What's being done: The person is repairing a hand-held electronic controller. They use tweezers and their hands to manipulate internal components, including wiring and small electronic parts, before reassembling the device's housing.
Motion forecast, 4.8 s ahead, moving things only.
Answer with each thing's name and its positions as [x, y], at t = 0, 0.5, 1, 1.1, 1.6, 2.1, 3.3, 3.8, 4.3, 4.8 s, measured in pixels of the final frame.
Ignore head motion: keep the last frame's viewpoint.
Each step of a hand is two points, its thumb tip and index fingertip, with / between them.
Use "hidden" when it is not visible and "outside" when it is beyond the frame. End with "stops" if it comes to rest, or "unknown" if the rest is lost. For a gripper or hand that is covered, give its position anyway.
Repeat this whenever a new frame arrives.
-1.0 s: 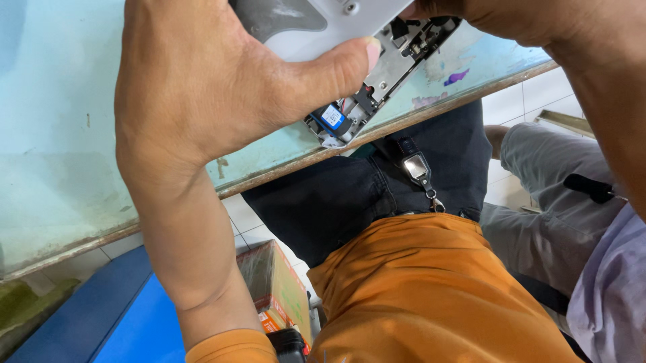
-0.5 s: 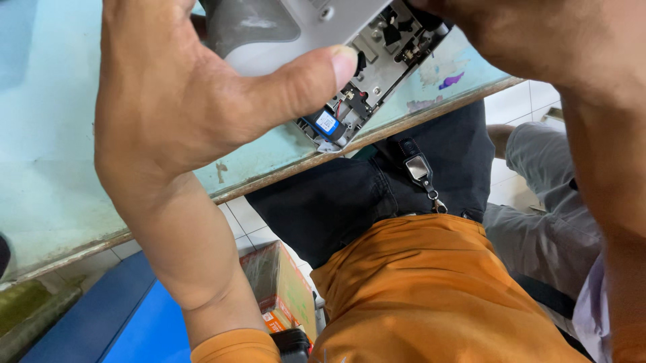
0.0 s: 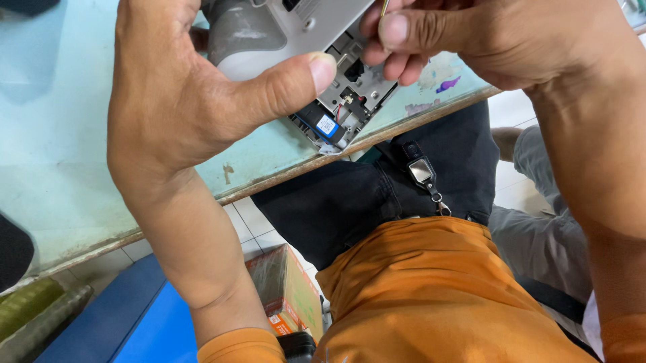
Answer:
grey controller back cover: [281, 32] [278, 33] [274, 33] [272, 32] [303, 15] [320, 14] [323, 16] [324, 16] [321, 14] [332, 26]
thin wire with white connector: [385, 9] [375, 33] hidden hidden hidden hidden [426, 14] hidden hidden hidden
left hand: [294, 89]/[249, 18] [285, 88]/[244, 21] [288, 85]/[246, 15] [290, 88]/[249, 18] [308, 92]/outside [319, 100]/outside [321, 98]/outside [322, 97]/outside [320, 99]/outside [321, 111]/outside
right hand: [388, 18]/[377, 25] [377, 18]/[365, 32] unknown

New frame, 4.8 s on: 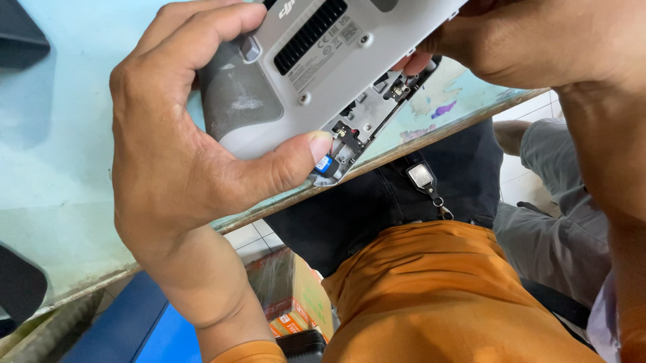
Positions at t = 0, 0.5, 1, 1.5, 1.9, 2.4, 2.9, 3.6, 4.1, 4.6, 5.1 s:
grey controller back cover: [318, 58] [322, 61] [323, 61] [324, 60] [326, 66] [326, 71] stops
left hand: [312, 145]/[253, 29] [313, 147]/[257, 30] [314, 142]/[253, 32] [305, 141]/[250, 30] [298, 145]/[255, 38] [304, 146]/[260, 56] [304, 146]/[262, 60] [303, 149]/[259, 68] stops
right hand: [407, 62]/[404, 40] [420, 78]/[414, 51] [414, 42]/[410, 32] [419, 47]/[415, 30] [420, 48]/[425, 38] [429, 50]/[433, 43] [421, 51]/[429, 39] [422, 55]/[416, 42] [430, 54]/[430, 43] [436, 60]/[444, 33] [429, 50]/[436, 45]

